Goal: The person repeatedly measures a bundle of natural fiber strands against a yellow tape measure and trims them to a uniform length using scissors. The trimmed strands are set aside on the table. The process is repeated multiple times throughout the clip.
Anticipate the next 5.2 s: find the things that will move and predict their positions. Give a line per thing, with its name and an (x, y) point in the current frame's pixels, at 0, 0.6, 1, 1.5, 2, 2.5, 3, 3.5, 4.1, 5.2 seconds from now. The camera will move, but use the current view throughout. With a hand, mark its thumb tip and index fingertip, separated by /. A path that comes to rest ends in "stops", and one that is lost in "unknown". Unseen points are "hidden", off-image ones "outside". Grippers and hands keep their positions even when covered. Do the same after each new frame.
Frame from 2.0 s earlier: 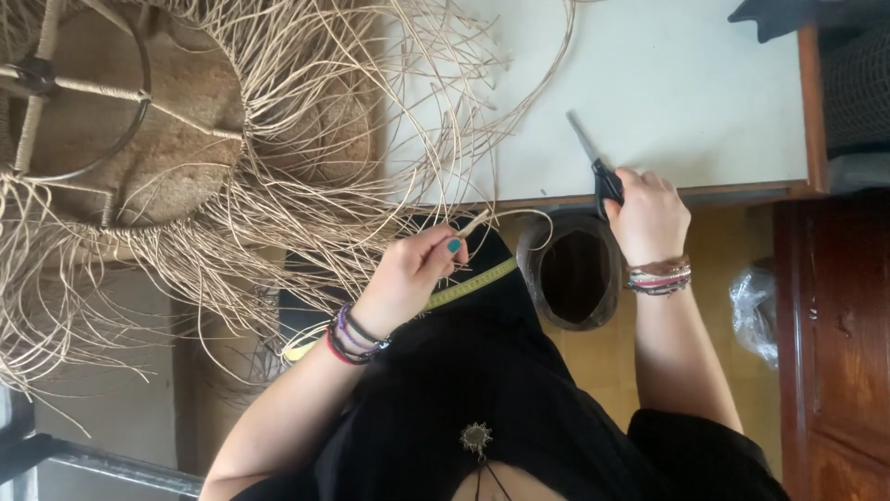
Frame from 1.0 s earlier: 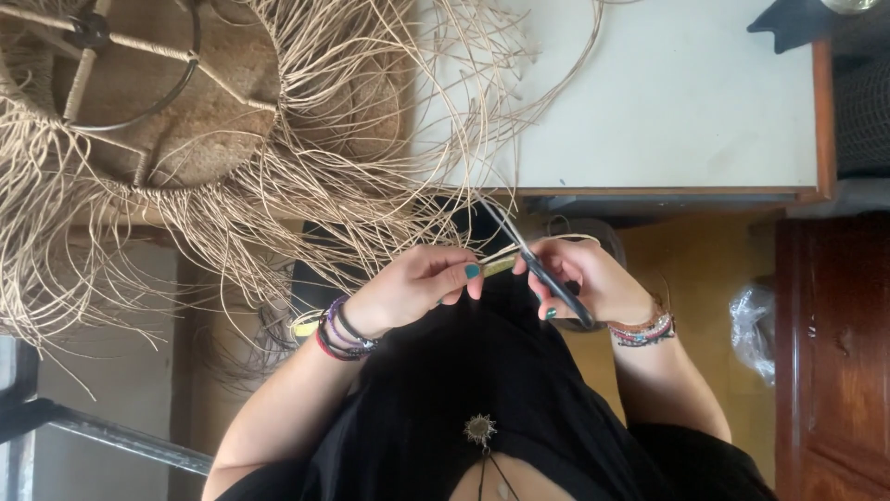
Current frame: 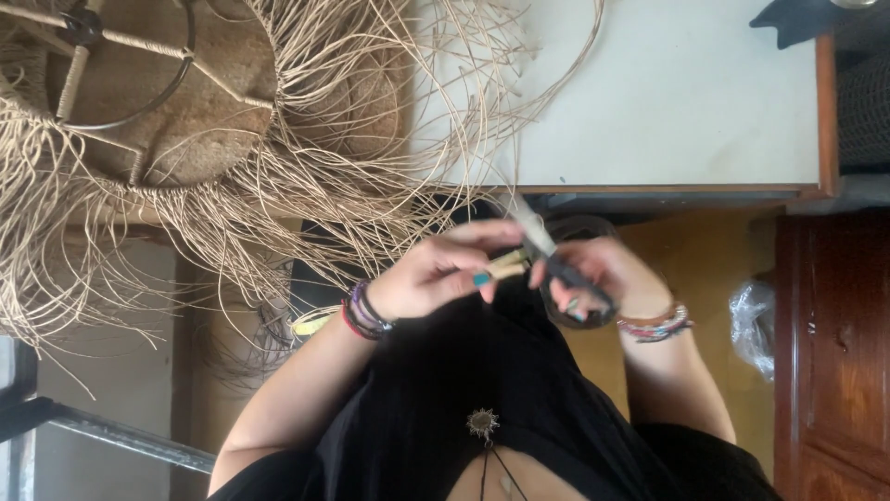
black-handled scissors: (552, 263) (608, 126) (616, 124) stops
bundle of tan fiber strands: (503, 266) (483, 244) (428, 178) (446, 193) (402, 218) (380, 265) (480, 264) (387, 247) (478, 242) (528, 236)
left hand: (485, 280)/(489, 299) (471, 259)/(480, 286) (427, 199)/(454, 202) (444, 210)/(467, 203) (350, 181)/(365, 184) (110, 225)/(127, 214) (458, 271)/(468, 235) (196, 264)/(212, 288) (425, 257)/(438, 249) (518, 249)/(515, 246)
right hand: (561, 269)/(543, 276) (602, 156)/(595, 147) (502, 224)/(487, 225) (468, 228)/(448, 232) (461, 248)/(459, 272) (579, 252)/(581, 275) (501, 265)/(480, 260) (574, 241)/(573, 252) (556, 236)/(522, 213) (557, 230)/(536, 212)

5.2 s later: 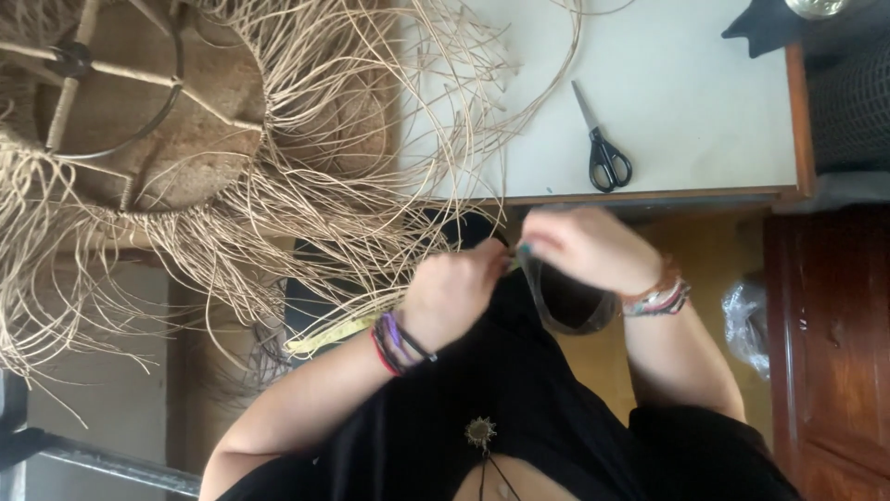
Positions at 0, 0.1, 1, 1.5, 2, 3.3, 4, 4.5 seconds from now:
black-handled scissors: (597, 139) (597, 139) (547, 293) (506, 273) (539, 258) (606, 123) stops
bundle of tan fiber strands: (509, 253) (505, 244) (453, 229) (471, 260) (465, 260) (427, 197) (384, 220) (381, 275)
left hand: (498, 267)/(496, 264) (491, 255)/(491, 257) (431, 240)/(434, 236) (454, 264)/(459, 257) (455, 268)/(465, 294) (423, 211)/(448, 206) (317, 180)/(345, 198) (139, 234)/(168, 224)
right hand: (537, 246)/(516, 229) (564, 206)/(553, 187) (563, 339)/(532, 304) (497, 316)/(489, 285) (543, 270)/(518, 266) (449, 236)/(429, 239) (441, 254)/(452, 281) (573, 256)/(590, 273)

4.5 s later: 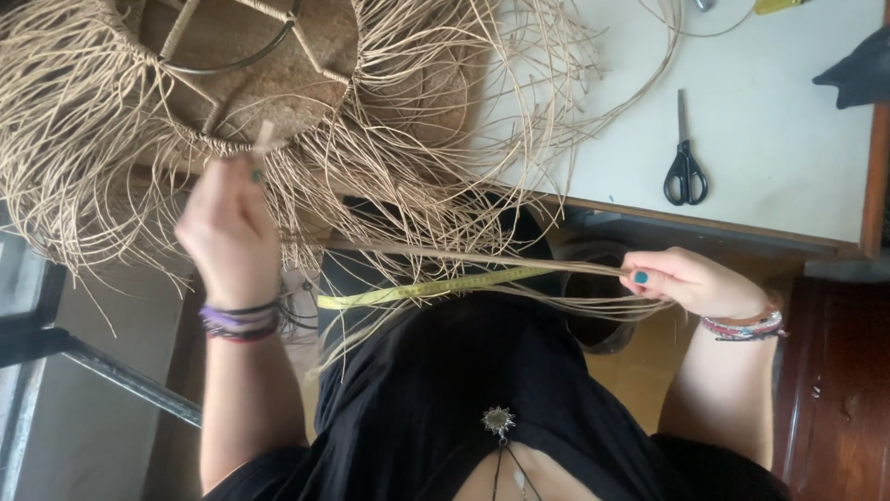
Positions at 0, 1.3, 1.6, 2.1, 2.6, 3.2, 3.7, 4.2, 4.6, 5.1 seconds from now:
black-handled scissors: (684, 152) (684, 152) (684, 152) (684, 152) (684, 152) (674, 176) (634, 280) (605, 246) (608, 264) (672, 173)
bundle of tan fiber strands: (445, 255) (456, 230) (535, 249) (538, 244) (569, 264) (553, 216) (517, 196) (553, 229) (561, 267) (558, 252)
left hand: (230, 167)/(257, 163) (300, 230)/(301, 233) (540, 306)/(544, 214) (432, 257)/(439, 249) (570, 292)/(579, 229) (529, 235)/(538, 247) (499, 210)/(508, 228) (528, 240)/(535, 267) (545, 277)/(540, 303) (545, 266)/(543, 292)
right hand: (632, 276)/(645, 297) (635, 256)/(605, 232) (553, 267)/(531, 252) (656, 258)/(625, 239) (574, 273)/(565, 270) (657, 221)/(680, 192) (625, 330)/(614, 290) (574, 297)/(566, 256) (595, 310)/(574, 290) (658, 209)/(667, 200)

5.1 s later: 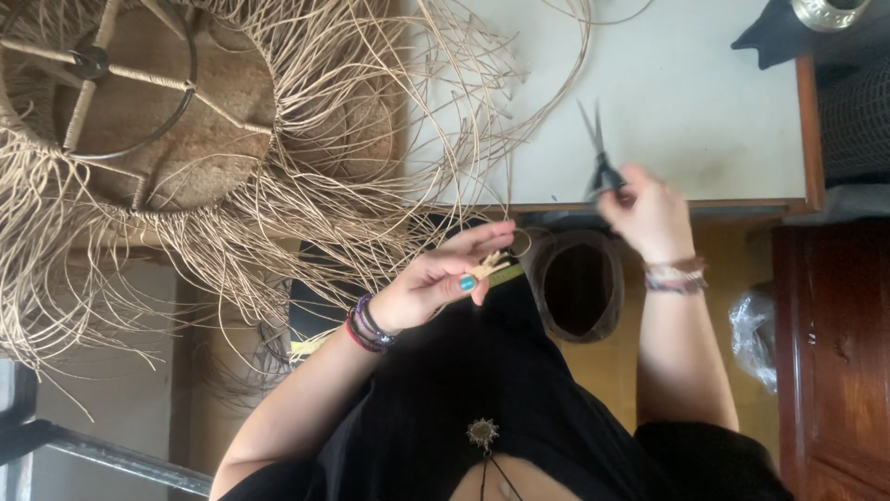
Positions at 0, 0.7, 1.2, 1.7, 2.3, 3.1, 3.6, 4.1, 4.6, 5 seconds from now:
black-handled scissors: (602, 160) (623, 140) stops
bundle of tan fiber strands: (488, 264) (425, 202) (444, 203) (452, 206) (396, 243) (476, 267) (402, 252) (492, 253) (474, 249) (477, 267)
left hand: (477, 281)/(481, 306) (423, 222)/(447, 241) (441, 223)/(466, 220) (450, 223)/(470, 224) (258, 181)/(281, 192) (466, 293)/(468, 270) (218, 296)/(231, 280) (489, 279)/(482, 268) (340, 282)/(344, 270) (378, 308)/(386, 247)
right hand: (601, 195)/(609, 184) (501, 252)/(479, 250) (467, 246)/(454, 252) (463, 248)/(450, 245) (502, 258)/(508, 284) (501, 270)/(479, 268) (602, 235)/(572, 219) (517, 259)/(487, 245) (619, 236)/(595, 236) (566, 250)/(539, 245)

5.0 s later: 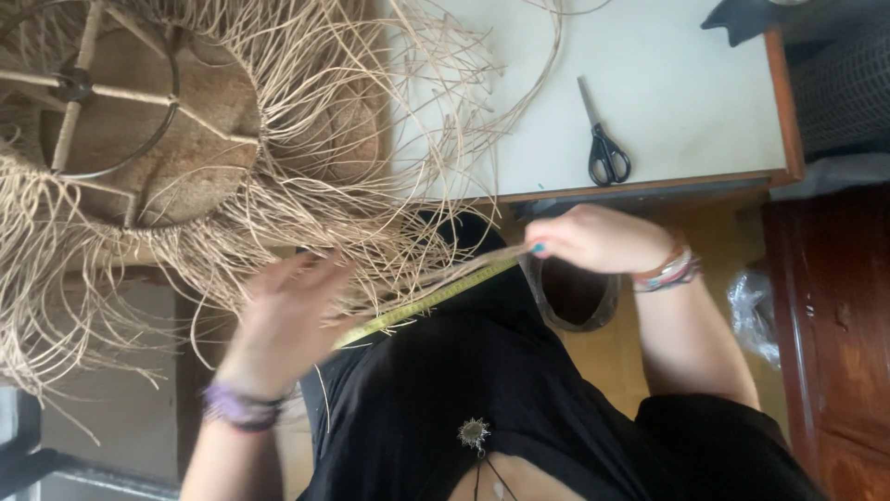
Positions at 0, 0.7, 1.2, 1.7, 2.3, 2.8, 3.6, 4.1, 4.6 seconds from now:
black-handled scissors: (598, 135) (595, 144) (590, 246) (506, 239) (572, 176) (576, 131) stops
bundle of tan fiber strands: (459, 270) (478, 224) (439, 210) (468, 234) (453, 249) (456, 248) (520, 153) (380, 107) outside
left hand: (362, 319)/(364, 257) (459, 245)/(468, 252) (424, 222)/(437, 245) (451, 247)/(457, 268) (444, 259)/(451, 287) (443, 258)/(452, 292) (383, 318)/(398, 312) (392, 214)/(407, 223) outside
right hand: (545, 247)/(518, 244) (597, 185)/(611, 157) (591, 220)/(570, 244) (498, 277)/(494, 255) (557, 217)/(566, 194) (501, 235)/(483, 204) (635, 157)/(625, 162) (607, 150)/(592, 150) (552, 82)/(550, 64)

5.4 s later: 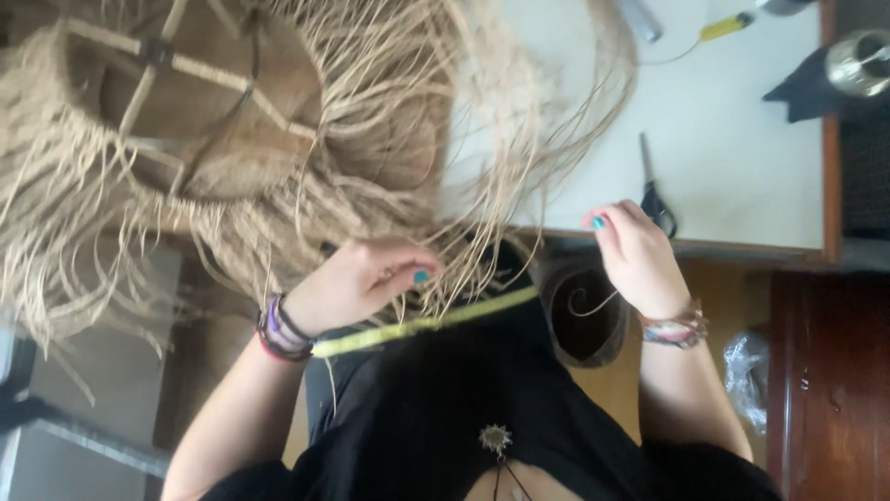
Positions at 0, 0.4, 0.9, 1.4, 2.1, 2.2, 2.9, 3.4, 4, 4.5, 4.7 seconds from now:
yellow tape measure: (424, 324) (418, 298) (414, 329) (455, 353) (472, 361) (486, 352) (479, 326) (455, 287) (425, 315) (414, 293) (395, 277)
left hand: (419, 273)/(443, 265) (361, 305)/(364, 290) (390, 329)/(406, 325) (388, 396)/(406, 400) (480, 365)/(492, 356) (468, 369)/(483, 367) (450, 328)/(458, 319) (383, 276)/(381, 268) (434, 295)/(438, 286) (379, 253)/(382, 251) (323, 227)/(327, 230)
right hand: (596, 222)/(587, 221) (531, 278)/(521, 287) (462, 302)/(459, 316) (549, 280)/(546, 285) (487, 303)/(460, 303) (513, 300)/(489, 287) (512, 270)/(493, 270) (549, 250)/(537, 256) (467, 301)/(461, 314) (481, 297)/(461, 278) (497, 292)/(484, 284)

